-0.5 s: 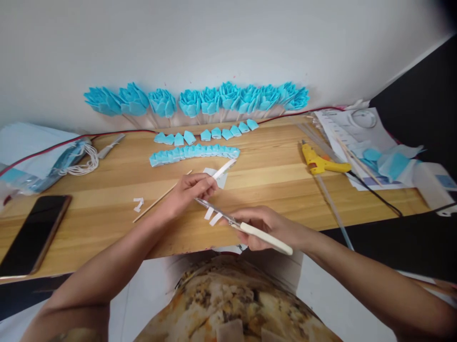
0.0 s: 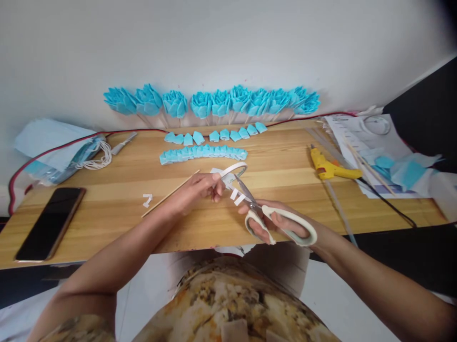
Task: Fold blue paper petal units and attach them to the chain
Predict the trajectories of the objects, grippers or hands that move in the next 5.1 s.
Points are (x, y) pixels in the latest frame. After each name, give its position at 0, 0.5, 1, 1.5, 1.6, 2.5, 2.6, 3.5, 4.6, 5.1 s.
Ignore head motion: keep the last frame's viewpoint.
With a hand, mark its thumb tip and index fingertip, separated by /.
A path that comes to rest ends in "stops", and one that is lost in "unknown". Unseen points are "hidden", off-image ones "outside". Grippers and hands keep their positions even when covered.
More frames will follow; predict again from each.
thin white tape roll: (232, 174) (236, 175) (236, 172) (238, 174) (237, 180) (237, 177) (236, 176) (236, 170) (237, 179) (235, 185)
left hand: (219, 174)/(220, 194) (226, 183)/(226, 198) (228, 183)/(225, 198) (226, 181)/(229, 190) (227, 182)/(229, 188) (220, 174)/(225, 186) (220, 173)/(226, 187) (225, 179)/(225, 196) (229, 182)/(224, 194) unknown
right hand: (275, 215)/(240, 213) (268, 213)/(237, 216) (264, 209)/(236, 211) (270, 208)/(239, 208) (266, 213)/(237, 210) (282, 223)/(244, 217) (280, 219)/(243, 216) (263, 209)/(241, 215) (245, 225)/(241, 215) (254, 233)/(242, 217)

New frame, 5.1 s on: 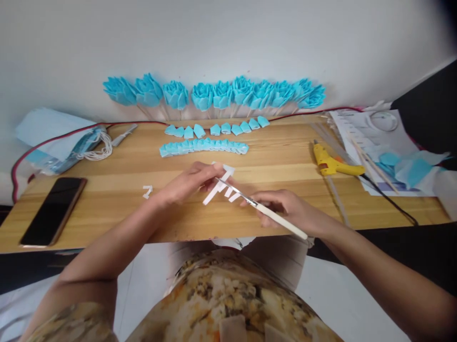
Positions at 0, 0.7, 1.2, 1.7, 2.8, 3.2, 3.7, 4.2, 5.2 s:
white-handled scissors: (261, 208) (270, 235) (269, 231) hidden (269, 225) (272, 221) (300, 227) (342, 206) (283, 186)
thin white tape roll: (233, 177) (229, 185) (217, 173) (220, 185) (228, 193) (233, 187) (245, 147) (275, 140) (270, 142)
right hand: (251, 224)/(240, 210) (270, 248)/(243, 236) (256, 251)/(241, 229) unknown

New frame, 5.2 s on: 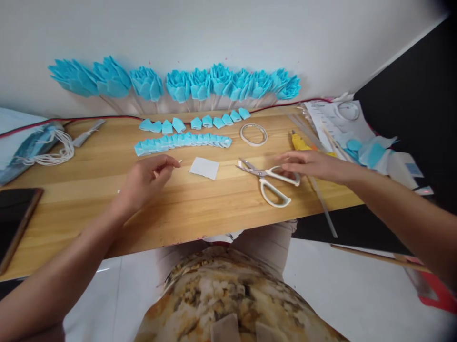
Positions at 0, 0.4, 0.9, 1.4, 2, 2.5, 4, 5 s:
white-handled scissors: (268, 177) (272, 176) (272, 176) (260, 175) (265, 176) (269, 168) (266, 166) (266, 166)
blue and white paper piece: (204, 168) (205, 168) (202, 161) (190, 165) (192, 170) (195, 171) (201, 169) (206, 172)
left hand: (172, 169)/(179, 170) (173, 160)/(176, 174) (192, 165)/(213, 178) (195, 163)/(199, 156) (196, 167)/(200, 161) (196, 166)/(201, 161) (206, 176)/(205, 148) (208, 174)/(205, 149)
right hand: (280, 167)/(275, 166) (220, 180)/(221, 171) (219, 167)/(216, 170) (257, 182)/(250, 164) (265, 176)/(265, 157) (269, 177)/(264, 158) (215, 166)/(214, 172) (210, 176)/(208, 170)

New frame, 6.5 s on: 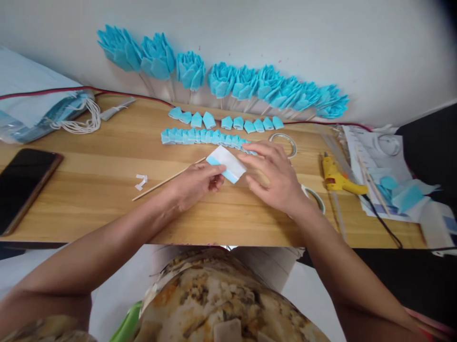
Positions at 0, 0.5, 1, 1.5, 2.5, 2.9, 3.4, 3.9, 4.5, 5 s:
blue and white paper piece: (227, 163) (222, 163) (225, 161) (228, 163) (233, 168) (236, 178) (231, 181) (232, 183) (230, 180) (229, 179)
left hand: (230, 167)/(222, 175) (230, 167)/(221, 175) (231, 167)/(219, 182) (234, 170)/(224, 184) (232, 171)/(225, 182) (234, 178)/(225, 191) (234, 175)/(224, 187) (236, 171)/(226, 186) (230, 170)/(221, 185) (231, 172)/(221, 186)
right hand: (250, 174)/(236, 158) (236, 175)/(223, 175) (234, 173)/(232, 174) (235, 171)/(237, 166) (236, 168)/(231, 156) (233, 172)/(234, 170) (238, 172)/(234, 173) (240, 175)/(232, 177) (232, 172)/(238, 184) (229, 178)/(236, 186)

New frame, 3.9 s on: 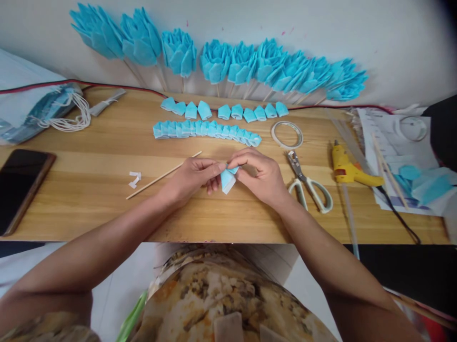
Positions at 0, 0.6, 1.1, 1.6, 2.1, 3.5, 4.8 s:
blue and white paper piece: (228, 179) (226, 175) (225, 175) (225, 171) (225, 172) (229, 170) (229, 168)
left hand: (232, 166)/(223, 182) (226, 165)/(217, 181) (227, 166)/(216, 182) (226, 161)/(215, 177) (228, 159)/(221, 177) (228, 160)/(222, 174) (230, 166)/(224, 171)
right hand: (237, 169)/(229, 173) (227, 167)/(236, 179) (224, 174)/(234, 181) (233, 171)/(228, 154) (232, 169)/(231, 168) (230, 171)/(225, 145) (229, 172)/(224, 143)

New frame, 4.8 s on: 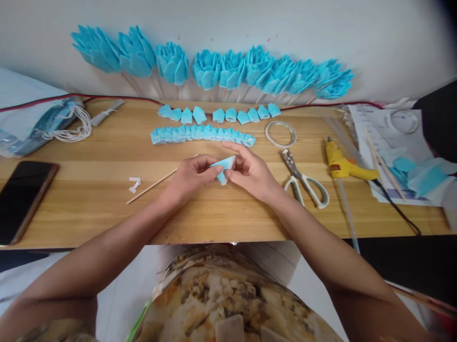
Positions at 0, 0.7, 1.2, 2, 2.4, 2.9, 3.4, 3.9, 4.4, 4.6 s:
small white tape strip: hidden hidden (297, 159) (225, 174) (224, 175) (220, 175) (222, 172) (221, 171) (255, 156) (308, 146)
right hand: (224, 173)/(217, 146) (297, 164)/(292, 166) (301, 161)/(296, 162) (232, 174)/(222, 177) (229, 175)/(223, 178) (231, 180)/(218, 175) (225, 173)/(216, 152) (229, 177)/(221, 172) (261, 156)/(259, 161) (311, 150)/(308, 153)

